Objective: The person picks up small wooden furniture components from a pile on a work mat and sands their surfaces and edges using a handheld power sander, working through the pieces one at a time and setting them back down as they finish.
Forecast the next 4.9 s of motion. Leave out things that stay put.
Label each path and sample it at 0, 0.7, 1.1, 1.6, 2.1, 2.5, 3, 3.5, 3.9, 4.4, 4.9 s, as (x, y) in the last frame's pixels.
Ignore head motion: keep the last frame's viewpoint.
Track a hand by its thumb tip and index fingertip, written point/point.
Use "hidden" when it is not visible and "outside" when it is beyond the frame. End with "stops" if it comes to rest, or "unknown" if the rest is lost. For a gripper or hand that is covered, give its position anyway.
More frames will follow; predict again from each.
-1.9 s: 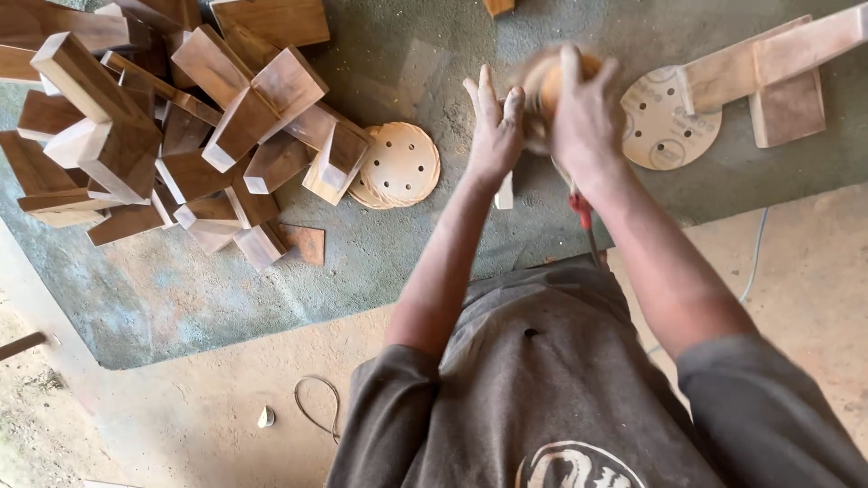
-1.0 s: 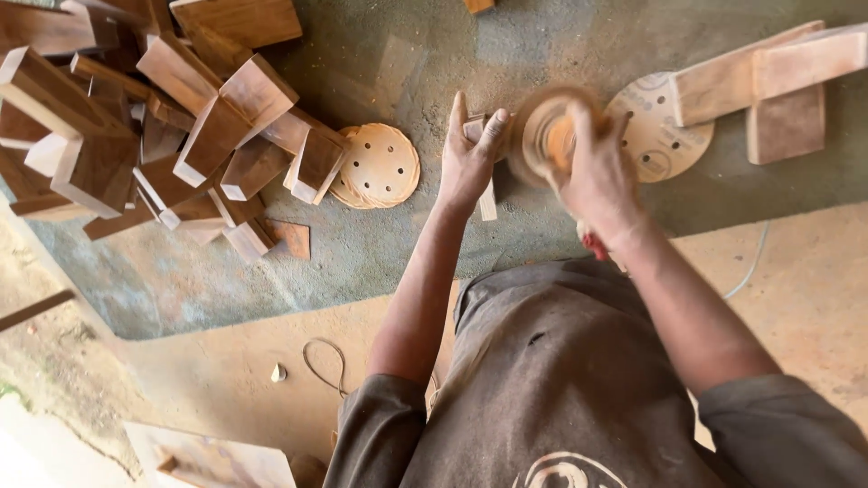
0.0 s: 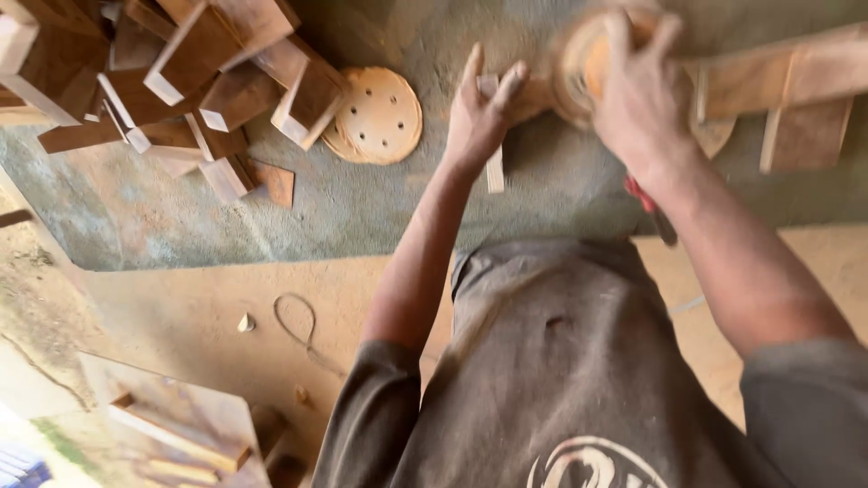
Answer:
orange handheld power sander: (606, 65) (555, 82) (620, 87) (565, 139) (572, 81) (555, 68) (669, 140) (671, 176) (590, 187) (593, 167) (596, 125)
three-armed wooden furniture leg: (513, 103) (495, 113) (513, 103) (508, 104) (501, 116) (497, 113) (486, 104) (513, 147) (522, 143) (533, 145) (535, 138)
left hand: (524, 69)/(466, 42) (527, 73)/(461, 47) (521, 79)/(468, 42) (509, 95)/(468, 49) (515, 95)/(469, 53) (516, 85)/(467, 51) (463, 172)/(435, 119) (489, 182)/(471, 138) (522, 173)/(512, 130) (531, 169)/(524, 124) (523, 163)/(521, 119)
right hand: (597, 101)/(610, 19) (557, 119)/(560, 45) (594, 116)/(637, 45) (563, 178)/(581, 111) (573, 119)/(595, 37) (557, 108)/(570, 30) (632, 164)/(709, 110) (652, 217)/(727, 154) (581, 224)/(595, 146) (570, 196)/(618, 112) (575, 169)/(624, 72)

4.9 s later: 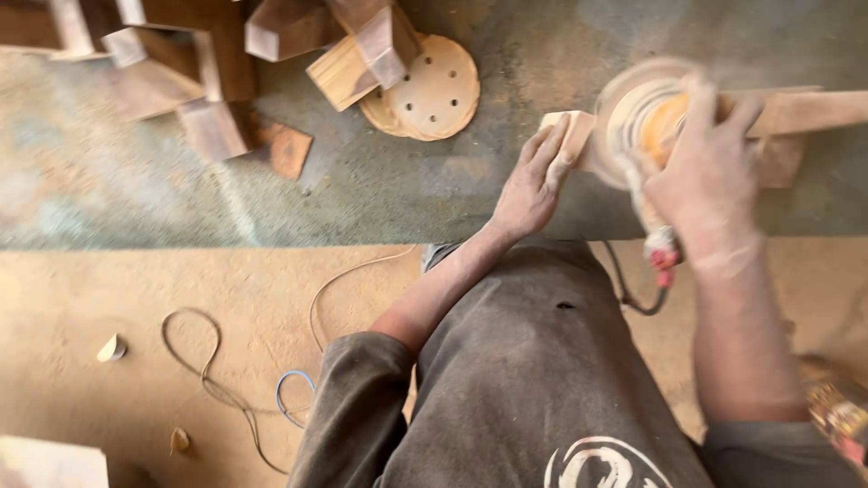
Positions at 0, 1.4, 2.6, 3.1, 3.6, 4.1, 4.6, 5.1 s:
orange handheld power sander: (655, 127) (670, 186) (666, 187) (748, 231) (712, 209) (673, 175) (637, 112) (636, 161)
three-armed wooden furniture leg: (576, 138) (583, 131) (584, 141) (569, 130) (533, 144) (552, 133) (559, 112) (560, 115)
left hand: (565, 159)/(561, 121) (563, 147)/(554, 118) (569, 157)/(561, 124) (559, 166)/(530, 114) (532, 204)/(496, 124) (536, 162)/(516, 99) (537, 155)/(540, 97) (541, 159)/(542, 100)
right hand: (624, 167)/(694, 84) (674, 220)/(675, 155) (658, 224)/(685, 160) (717, 252)/(794, 209) (691, 231)/(763, 184) (657, 212)/(703, 138) (621, 153)/(661, 75) (622, 196)/(657, 118)

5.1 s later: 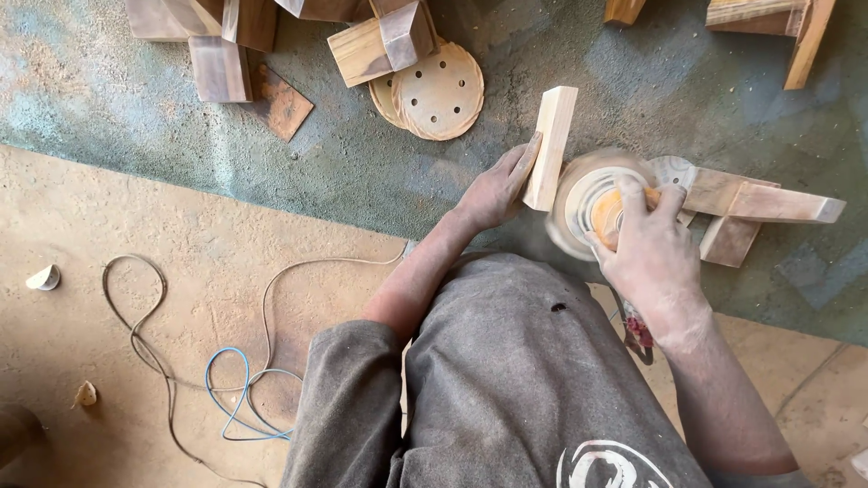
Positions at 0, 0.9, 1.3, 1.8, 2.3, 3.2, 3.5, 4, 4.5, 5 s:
orange handheld power sander: (608, 209) (643, 218) (671, 219) (618, 192) (678, 234) (678, 225) (676, 222) (642, 208) (704, 251) (652, 258)
three-armed wooden furniture leg: (552, 153) (560, 165) (563, 167) (545, 155) (542, 169) (564, 178) (565, 181) (561, 176) (555, 178) (506, 180)
left hand: (526, 190)/(539, 135) (525, 187)/(539, 141) (522, 189)/(538, 141) (518, 187)/(530, 140) (514, 193)/(521, 139) (518, 206)/(533, 152) (520, 206)/(536, 154) (524, 205)/(537, 155) (516, 202)/(528, 151) (467, 192)/(489, 153)
right hand: (588, 238)/(634, 175) (626, 246)/(664, 189) (653, 251)/(698, 200) (627, 233)/(635, 171) (677, 266)/(698, 214) (660, 267)/(692, 207) (659, 260)/(694, 201) (631, 247)/(655, 187) (678, 278)/(737, 234) (632, 274)/(695, 236)

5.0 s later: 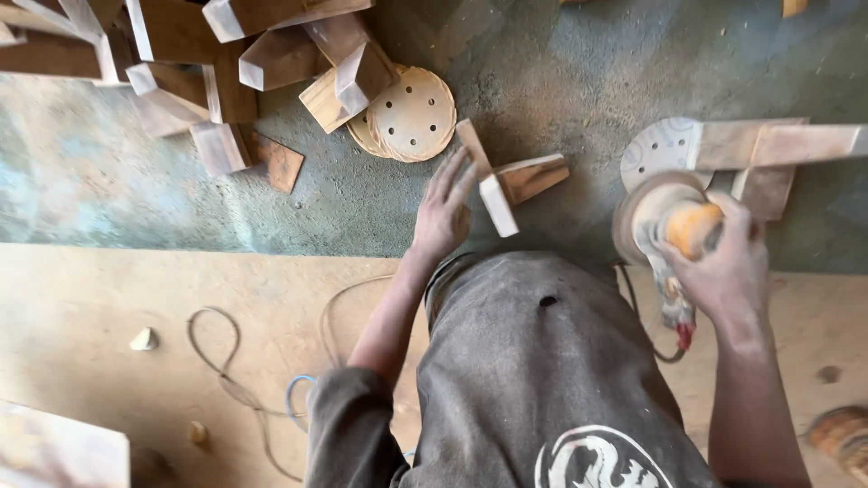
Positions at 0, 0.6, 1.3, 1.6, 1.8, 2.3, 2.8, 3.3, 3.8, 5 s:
orange handheld power sander: (674, 226) (570, 173) (556, 154) (518, 137) (534, 161) (523, 147) (545, 179) (547, 188) (581, 215) (598, 195)
three-armed wooden furniture leg: (502, 180) (491, 168) (479, 166) (467, 157) (470, 162) (467, 159) (474, 159) (482, 162) (505, 161) (503, 153)
left hand: (467, 200)/(479, 158) (495, 154)/(454, 148) (501, 149)/(447, 149) (493, 149)/(441, 149) (495, 150)/(446, 152) (494, 153)/(448, 152) (498, 159)/(448, 146) (504, 159)/(451, 141) (507, 159)/(454, 141) (504, 206)/(459, 162)
right hand: (656, 248)/(716, 194) (552, 194)/(583, 135) (543, 178)/(567, 116) (521, 164)/(531, 101) (540, 193)/(541, 135) (539, 180)/(540, 118) (540, 204)/(562, 141) (543, 218)/(564, 158) (570, 239)/(594, 179) (582, 221)/(621, 161)

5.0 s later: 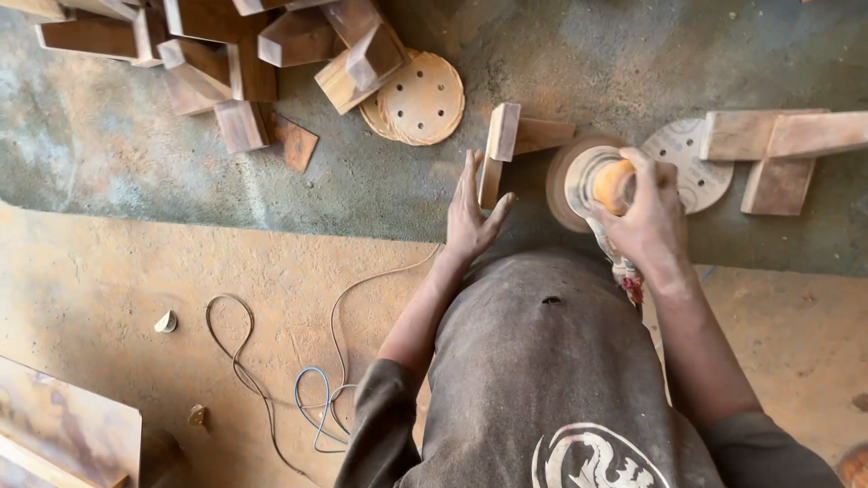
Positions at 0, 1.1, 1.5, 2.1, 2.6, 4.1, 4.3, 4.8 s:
orange handheld power sander: (604, 184) (549, 143) (606, 194) (573, 160) (540, 114) (696, 240) (676, 223) (626, 202)
three-armed wooden furniture leg: (510, 141) (496, 145) (500, 141) (510, 151) (520, 172) (536, 151) (534, 150) (527, 147)
left hand: (509, 195)/(467, 149) (517, 101)/(492, 78) (479, 119)/(468, 85) (523, 198)/(496, 137) (540, 195)/(506, 139) (543, 189)/(510, 123) (542, 184)/(506, 125) (521, 173)/(511, 137)
right hand: (587, 211)/(627, 149) (548, 172)/(560, 104) (580, 210)/(629, 164) (563, 195)/(598, 128) (533, 151)/(563, 72) (669, 258)/(741, 232) (652, 247)/(721, 209) (604, 229)/(658, 163)

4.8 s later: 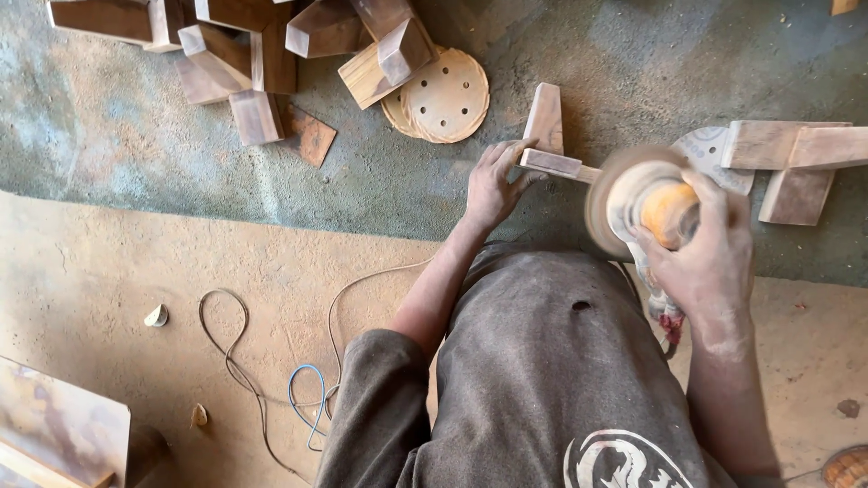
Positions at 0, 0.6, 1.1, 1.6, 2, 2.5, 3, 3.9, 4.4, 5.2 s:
orange handheld power sander: (651, 207) (594, 170) (616, 179) (662, 226) (600, 200) (695, 244) (595, 188) (696, 256) (699, 248) (730, 212)
three-armed wooden furniture leg: (548, 149) (544, 131) (557, 140) (562, 151) (557, 147) (550, 130) (519, 145) outside outside outside
three-armed orange-brown wooden furniture leg: outside outside outside outside outside outside outside outside outside (563, 107)
left hand: (541, 176)/(533, 139) (538, 170)/(541, 143) (545, 171)/(548, 137) (556, 176)/(555, 129) (549, 179)/(565, 136) (511, 164)/(497, 143) (479, 186)/(480, 166) (402, 98)/(412, 71) (610, 113)/(612, 62) (535, 157)/(511, 130)
right hand: (627, 233)/(686, 170) (595, 216)/(596, 148) (610, 218)/(627, 146) (640, 248)/(696, 190) (597, 224)/(605, 178) (671, 259)/(731, 218) (585, 226)/(618, 163) (680, 264)/(740, 231) (680, 264)/(747, 237) (702, 232)/(780, 199)

